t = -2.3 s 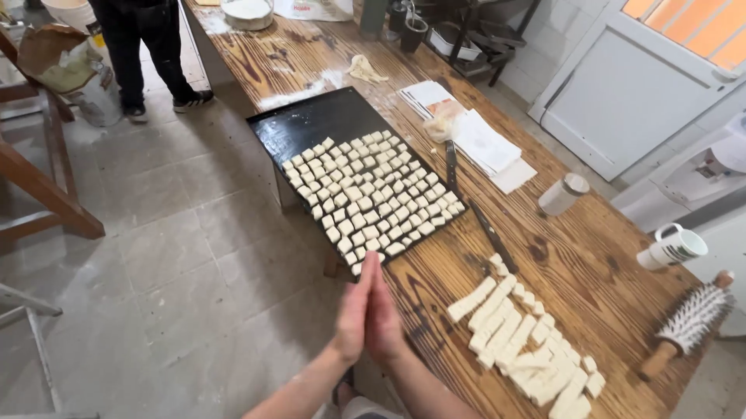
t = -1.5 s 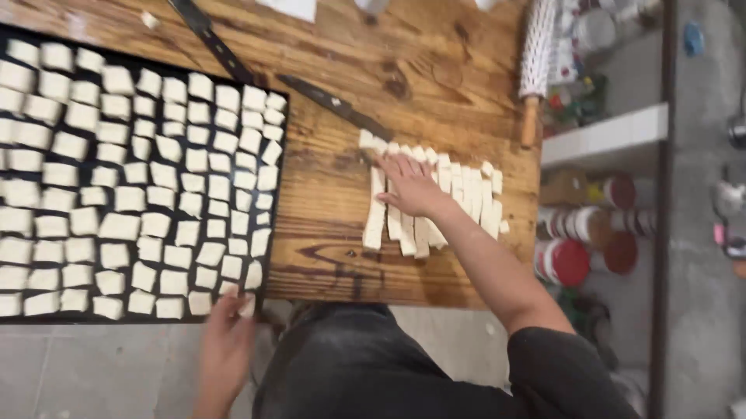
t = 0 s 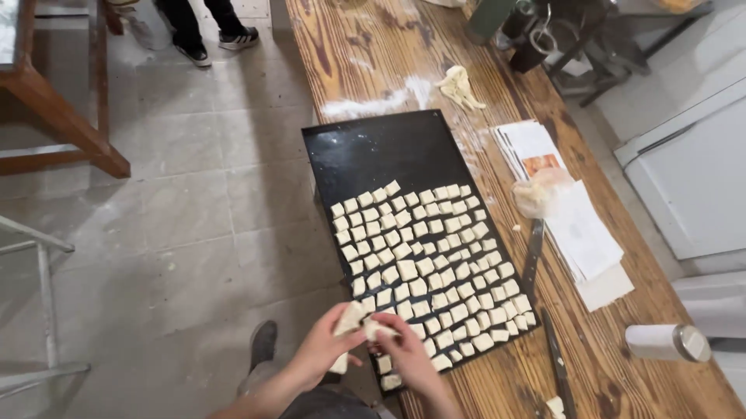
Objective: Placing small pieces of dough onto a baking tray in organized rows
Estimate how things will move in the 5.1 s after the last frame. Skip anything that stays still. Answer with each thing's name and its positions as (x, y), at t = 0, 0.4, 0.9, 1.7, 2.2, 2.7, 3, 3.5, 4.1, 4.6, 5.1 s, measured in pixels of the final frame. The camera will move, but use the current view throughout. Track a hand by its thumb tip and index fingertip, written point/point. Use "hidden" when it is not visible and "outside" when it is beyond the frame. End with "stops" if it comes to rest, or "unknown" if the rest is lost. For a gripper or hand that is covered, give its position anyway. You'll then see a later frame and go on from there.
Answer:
long pale dough strip: (347, 329) (255, 303) (292, 219) (387, 150) (393, 153) (410, 157) (406, 149) (418, 155) (424, 149) (412, 146) (370, 157)
left hand: (367, 331)/(364, 309) (271, 300)/(275, 278) (305, 220)/(308, 209) (396, 144)/(399, 153) (399, 156)/(405, 157) (409, 159)/(411, 164) (410, 151)/(415, 155) (420, 159)/(424, 161) (421, 157)/(426, 158) (410, 149)/(417, 145) (357, 137)/(368, 131)
right hand: (378, 331)/(375, 316) (294, 291)/(293, 281) (400, 197)/(406, 197) (418, 157)/(420, 155) (416, 164)/(423, 162) (430, 158)/(433, 157) (434, 162)/(436, 161) (432, 152)/(436, 152) (440, 143)/(441, 149) (459, 145)/(463, 143) (363, 157)/(371, 157)

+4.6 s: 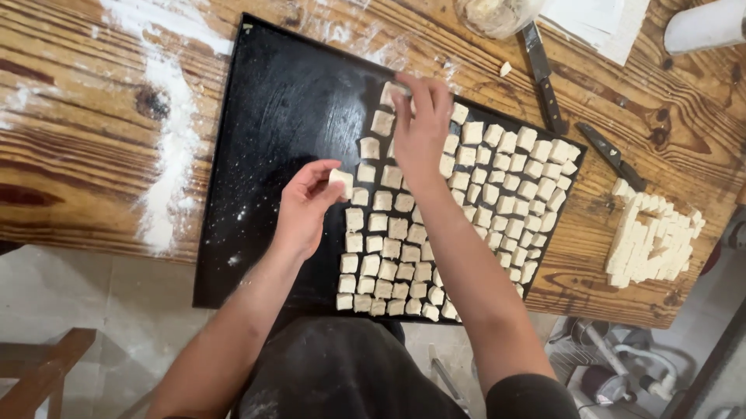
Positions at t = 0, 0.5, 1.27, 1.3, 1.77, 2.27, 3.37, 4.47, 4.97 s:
long pale dough strip: (340, 183) (334, 272) hidden hidden hidden hidden hidden hidden hidden
small dough piece: hidden hidden hidden hidden (654, 213) (641, 198) (504, 278) hidden hidden
left hand: (342, 188)/(338, 166) (279, 257)/(269, 226) (302, 281)/(304, 268) (310, 279)/(312, 267) (387, 262)/(405, 267) (389, 295)/(390, 287) (523, 326)/(510, 283) (291, 392)/(288, 372) (326, 257)/(322, 244)
right hand: (386, 101)/(389, 91) (325, 277)/(327, 262) (459, 301)/(458, 289) (485, 297)/(485, 286) (642, 242)/(639, 227) (644, 185)/(645, 170) (485, 261)/(488, 249) (331, 264)/(332, 252) (340, 255)/(343, 239)

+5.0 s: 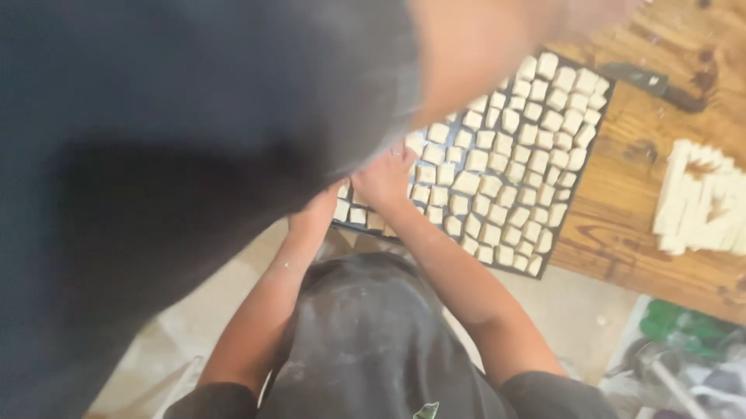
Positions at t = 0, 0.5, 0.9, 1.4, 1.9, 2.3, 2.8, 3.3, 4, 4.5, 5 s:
pre-cut dough strip: (671, 190) (671, 190) (671, 189) (712, 184) (680, 187) (508, 211) (354, 206) (322, 183) (333, 160) (345, 150) (364, 67)
left hand: (342, 174)/(338, 156) (407, 208)/(403, 202) (652, 217)/(646, 214) (670, 214)/(669, 202) (676, 194)/(671, 184) (531, 228)/(503, 204) (377, 214)/(355, 194) (319, 183)/(319, 164) (332, 163)/(332, 145) (342, 149)/(333, 138) (348, 125)/(332, 95)
right hand: (354, 163)/(358, 150) (660, 165)/(667, 155) (671, 175)/(683, 145) (707, 196)/(715, 174) (706, 180)/(698, 171) (526, 205)/(514, 191) (408, 149)/(410, 131) (352, 143)/(350, 132) (347, 123)/(353, 115) (349, 100)/(352, 81) (359, 73)/(360, 62)

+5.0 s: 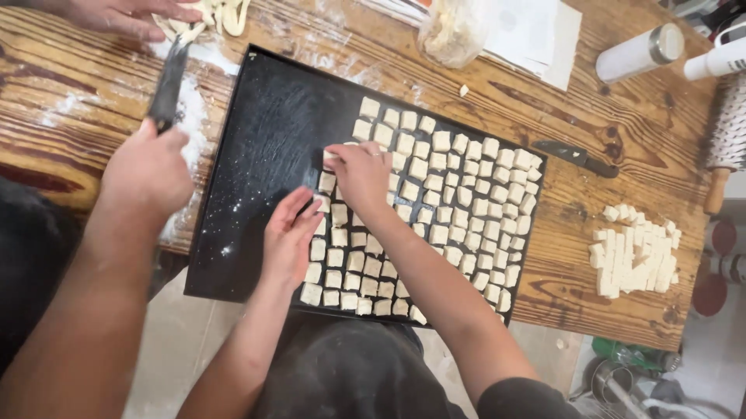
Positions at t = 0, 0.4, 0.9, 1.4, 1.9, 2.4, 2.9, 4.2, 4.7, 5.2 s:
short dough strip: (597, 255) (597, 252) (598, 249) (591, 256) (446, 263) (360, 272) (296, 270) (350, 114) hidden hidden
left hand: (319, 216)/(301, 187) (261, 265)/(264, 250) (310, 266)/(311, 261) (407, 297)/(408, 288) (455, 283)/(453, 272) (366, 311)/(366, 296) (302, 278)/(299, 267) (250, 261)/(262, 253) (215, 295)/(241, 282) (257, 308)/(276, 294)
right hand: (326, 162)/(326, 151) (366, 170)/(370, 152) (602, 260)/(607, 246) (601, 263)/(607, 252) (468, 276)/(455, 261) (366, 270)/(359, 249) (358, 223)/(359, 208) (346, 112)/(339, 105) unknown

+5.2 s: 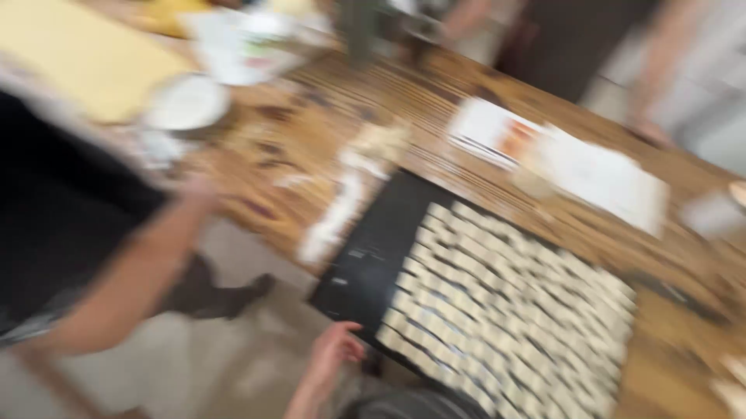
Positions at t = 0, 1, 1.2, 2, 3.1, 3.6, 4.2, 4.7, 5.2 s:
pre-cut dough strip: hidden outside outside outside outside outside outside (651, 406) (469, 342)
left hand: (343, 330)/(359, 329) (389, 406)/(394, 409) (395, 406)/(401, 408) (486, 354)/(490, 338) (503, 418)/(494, 405) outside outside (665, 406)/(676, 403) (472, 336)/(468, 328)
right hand: (741, 394)/(708, 383) outside outside (742, 364)/(728, 318) outside outside outside outside/(714, 401) (498, 309)/(495, 300)

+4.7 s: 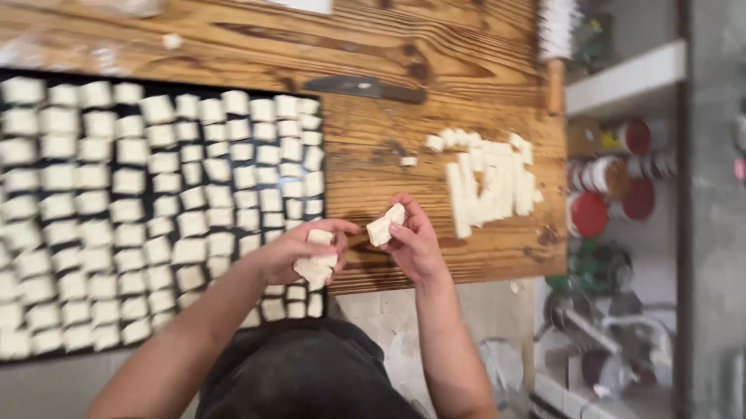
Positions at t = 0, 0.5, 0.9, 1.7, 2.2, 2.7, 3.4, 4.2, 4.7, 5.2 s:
pre-cut dough strip: (317, 258) (100, 309) outside outside outside outside outside outside outside outside
left hand: (334, 247)/(355, 227) (113, 293)/(112, 279) outside outside outside outside outside outside outside outside
right hand: (387, 227)/(391, 200) (110, 248)/(108, 234) outside outside outside outside outside outside outside outside

